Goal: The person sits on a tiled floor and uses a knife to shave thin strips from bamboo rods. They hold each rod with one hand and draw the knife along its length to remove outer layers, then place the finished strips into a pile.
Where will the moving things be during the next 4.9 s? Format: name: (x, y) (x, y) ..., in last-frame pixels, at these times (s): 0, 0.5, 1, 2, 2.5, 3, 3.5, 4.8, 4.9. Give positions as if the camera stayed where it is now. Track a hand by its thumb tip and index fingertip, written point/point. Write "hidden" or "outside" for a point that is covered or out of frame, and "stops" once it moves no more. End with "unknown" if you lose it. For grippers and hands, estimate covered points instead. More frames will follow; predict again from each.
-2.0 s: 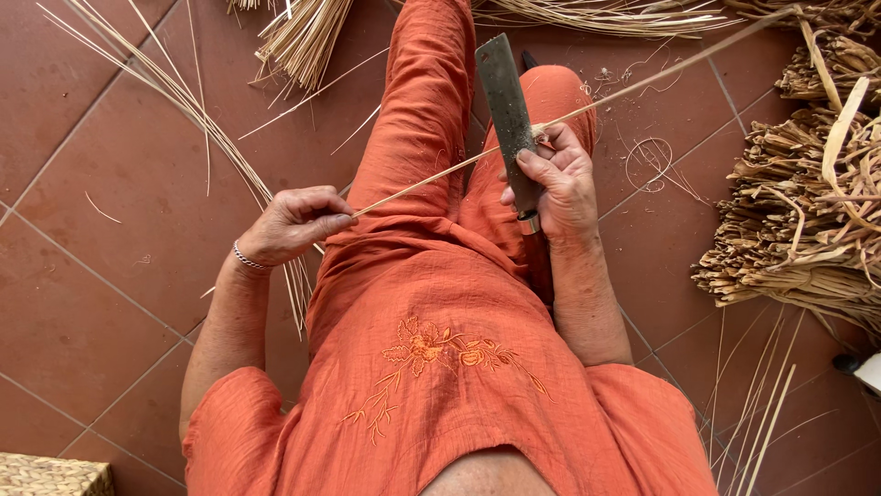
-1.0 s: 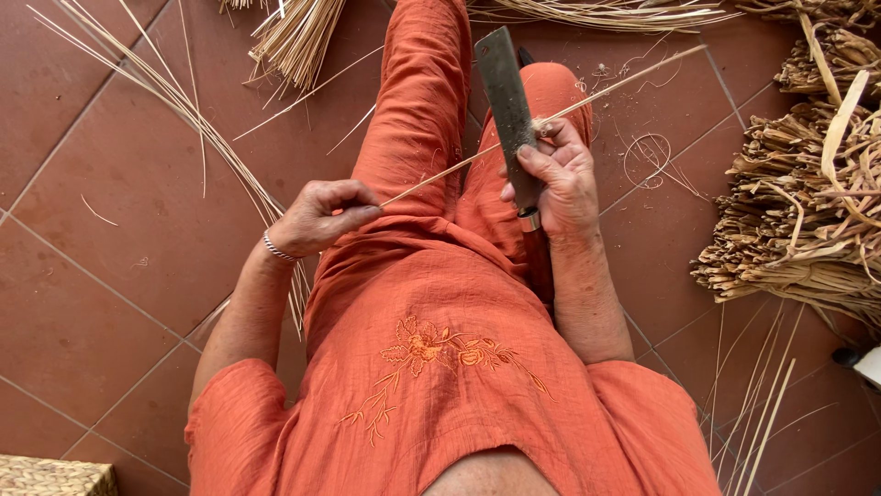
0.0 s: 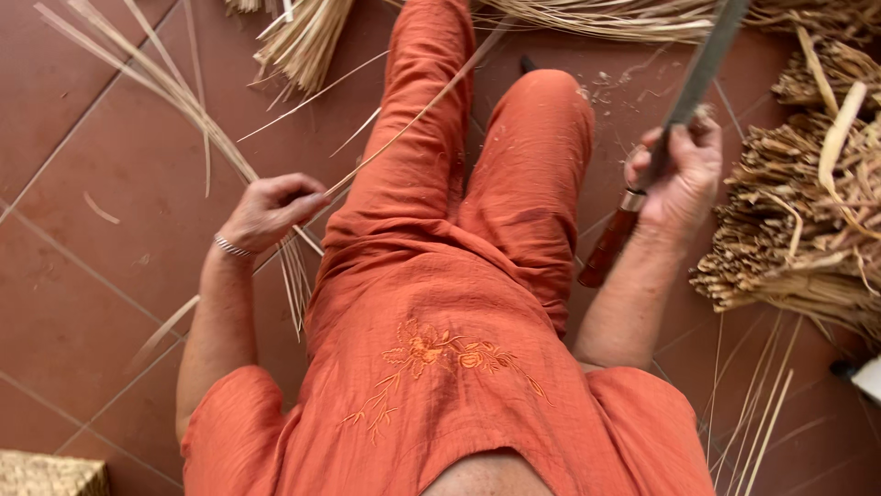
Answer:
cleaver knife with wooden handle: (663, 145) (479, 187) (494, 180) (478, 190) (478, 189) (488, 185) (528, 171) (535, 167) (582, 160)
thin bamboo strip: (326, 194) (421, 176) (472, 166) (483, 165) (452, 186) (449, 193) (410, 204) (384, 216) (365, 215)
left hand: (323, 200)/(328, 199) (429, 178)/(435, 173) (417, 198)/(422, 189) (418, 206)/(428, 204) (407, 211)/(416, 202) (411, 217)/(415, 218) (371, 223)/(373, 226) (379, 221)/(386, 220) (371, 217)/(377, 217)
right hand: (674, 122)/(684, 110) (487, 182)/(485, 138) (502, 171)/(502, 143) (487, 182)/(486, 168) (483, 181)/(484, 166) (497, 177)/(498, 164) (532, 161)/(539, 148) (551, 154)/(555, 142) (582, 141)/(586, 129)

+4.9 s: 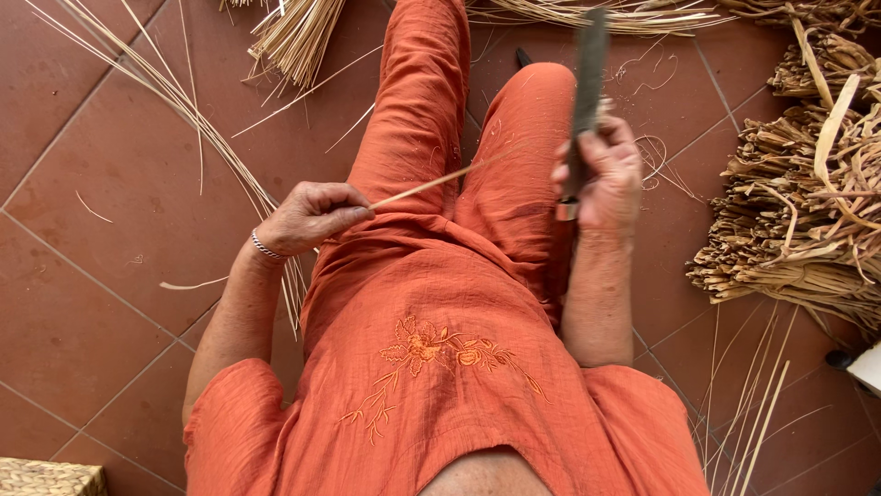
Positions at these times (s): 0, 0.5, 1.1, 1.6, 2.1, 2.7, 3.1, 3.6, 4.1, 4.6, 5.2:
cleaver knife with wooden handle: (578, 154) (534, 168) (526, 170) (528, 173) (464, 194) (484, 176) (506, 163) (479, 172) (493, 167) (511, 161) (463, 191)
thin bamboo strip: (361, 212) (345, 178) (339, 146) (416, 93) (599, 91) (552, 112) (510, 136) (532, 124) (514, 133) (484, 153) (494, 148)
left hand: (366, 214)/(373, 214) (387, 171)/(388, 162) (405, 137)/(423, 123) (404, 130)/(411, 115) (431, 184)/(443, 169) (402, 202)/(411, 200) (358, 213)/(367, 209) (393, 201)/(398, 187) (409, 200)/(409, 198) (369, 214)/(368, 212) (429, 191)/(434, 182)
right hand: (578, 135)/(581, 123) (539, 159)/(541, 129) (535, 154)/(533, 120) (535, 169)/(531, 114) (465, 186)/(459, 158) (490, 168)/(493, 147) (511, 154)/(516, 136) (485, 164)/(490, 146) (498, 158)/(504, 140) (518, 150)/(527, 135) (464, 179)/(462, 157)

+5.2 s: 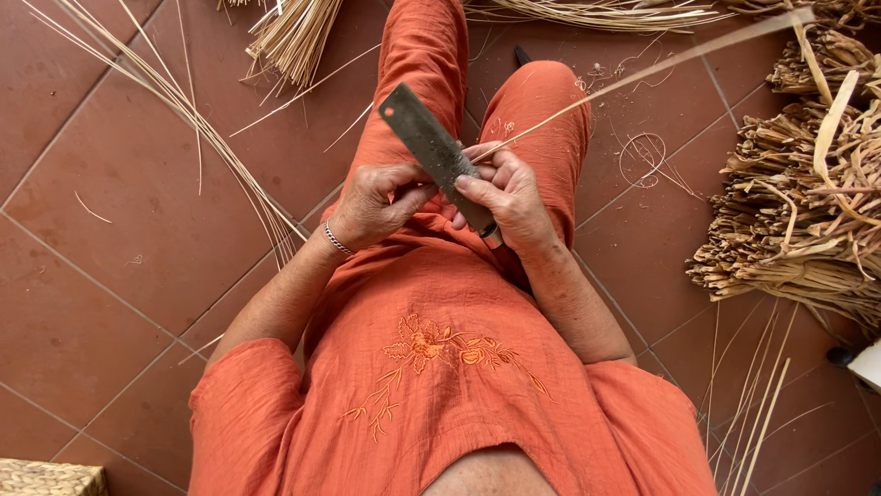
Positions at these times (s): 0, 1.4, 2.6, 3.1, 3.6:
cleaver knife with wooden handle: (465, 190) (545, 158) (468, 198) (645, 131) (474, 189)
thin bamboo strip: (496, 147) (401, 197) (471, 140) (437, 148) (465, 162)
left hand: (431, 191)/(437, 181) (359, 223)/(362, 216) (412, 181)/(409, 176) (398, 186)/(403, 182) (415, 198)/(423, 194)
right hand: (466, 178)/(463, 156) (547, 147)/(551, 139) (470, 196)/(478, 126) (639, 117)/(666, 76) (475, 180)/(469, 158)

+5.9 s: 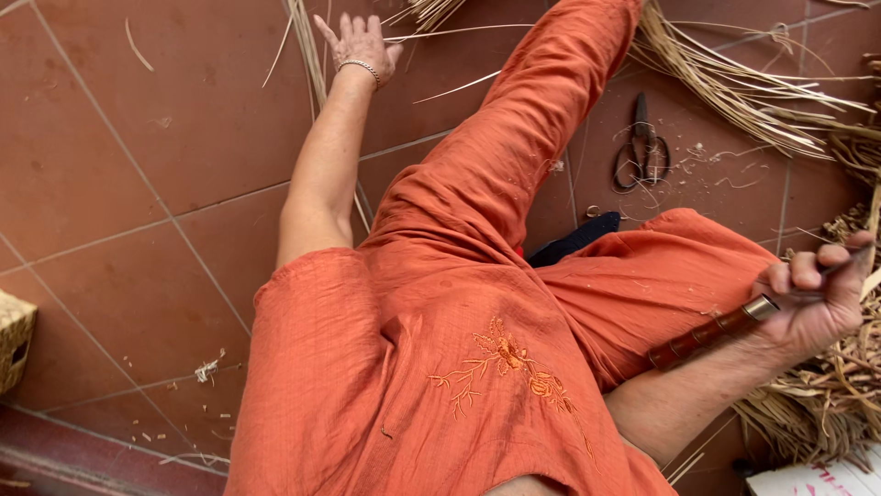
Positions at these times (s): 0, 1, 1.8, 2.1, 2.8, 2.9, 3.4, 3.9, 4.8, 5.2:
cleaver knife with wooden handle: (771, 303) (721, 201) (599, 220) (614, 219) (635, 213) (611, 212) (619, 217) (635, 216) (617, 223) (652, 235)
thin bamboo strip: hidden (359, 60) (662, 163) (660, 173) (661, 174) (623, 173) (614, 182) (618, 179) (606, 188) (608, 199)
right hand: (869, 261)/(856, 255) (751, 179)/(758, 140) (610, 202)/(615, 172) (626, 202)/(636, 176) (650, 194)/(662, 173) (623, 195)/(632, 173) (635, 200)/(647, 176) (656, 200)/(672, 177) (629, 207)/(637, 186) (669, 221)/(690, 202)

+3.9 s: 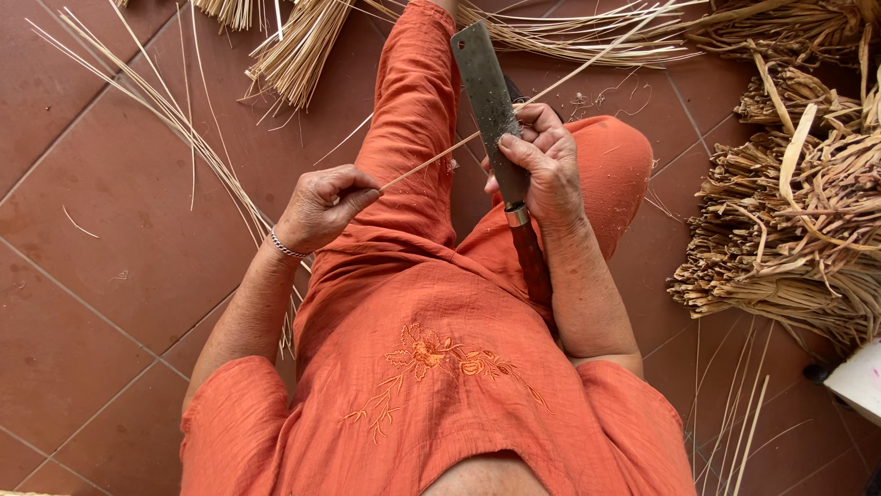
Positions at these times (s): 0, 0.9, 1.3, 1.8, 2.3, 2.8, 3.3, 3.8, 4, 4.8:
cleaver knife with wooden handle: (505, 158) (492, 171) (525, 167) (527, 167) (487, 190) (522, 175) (604, 165) (482, 177) (555, 166) (469, 186)
thin bamboo strip: (475, 135) (467, 147) (473, 155) (469, 153) (457, 169) (408, 187) (363, 177) (410, 175) (418, 174) (436, 159)
left hand: (377, 196)/(377, 191) (442, 171)/(446, 166) (405, 194)/(408, 190) (382, 194)/(388, 187) (439, 184)/(445, 180) (387, 201)/(393, 198) (351, 185)/(360, 183) (437, 167)/(449, 164) (394, 183)/(404, 182) (412, 173)/(424, 168)
right hand: (511, 137)/(517, 113) (491, 152)/(491, 133) (529, 149)/(539, 125) (533, 146)/(540, 125) (490, 167)/(494, 150) (534, 158)/(543, 136) (616, 132)/(625, 116) (485, 155)/(484, 127) (562, 133)/(569, 113) (468, 164)/(468, 143)

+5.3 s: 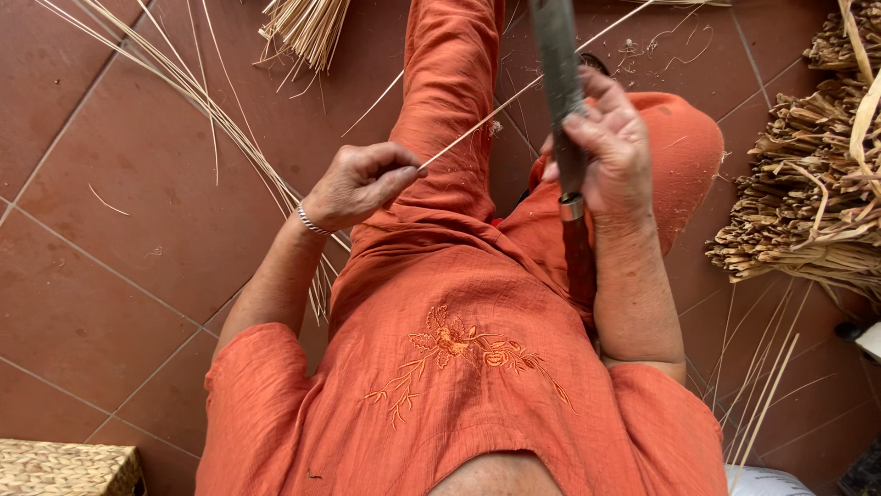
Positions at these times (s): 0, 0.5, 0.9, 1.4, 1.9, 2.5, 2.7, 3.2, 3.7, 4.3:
cleaver knife with wooden handle: (567, 146) (495, 187) (494, 187) (498, 187) (519, 172) (542, 160) (544, 159) (508, 176) (540, 158) (562, 154)
thin bamboo strip: (475, 128) (518, 110) (512, 108) (524, 113) (532, 118) (559, 113) (553, 118) (520, 120) (510, 137) (496, 144)
left hand: (414, 175)/(423, 171) (447, 158)/(465, 150) (448, 164)/(463, 153) (448, 177)/(459, 177) (420, 202)/(430, 205) (367, 226)/(379, 230) (367, 220)/(374, 219) (469, 166)/(472, 160) (409, 198)/(409, 197) (356, 203)/(360, 202)
right hand: (568, 120)/(571, 79) (489, 160)/(483, 135) (487, 164)/(482, 138) (495, 164)/(492, 145) (518, 149)/(523, 129) (553, 138)/(564, 116) (549, 138)/(560, 117) (504, 151)/(512, 132) (536, 139)/(545, 119) (568, 132)/(584, 109)

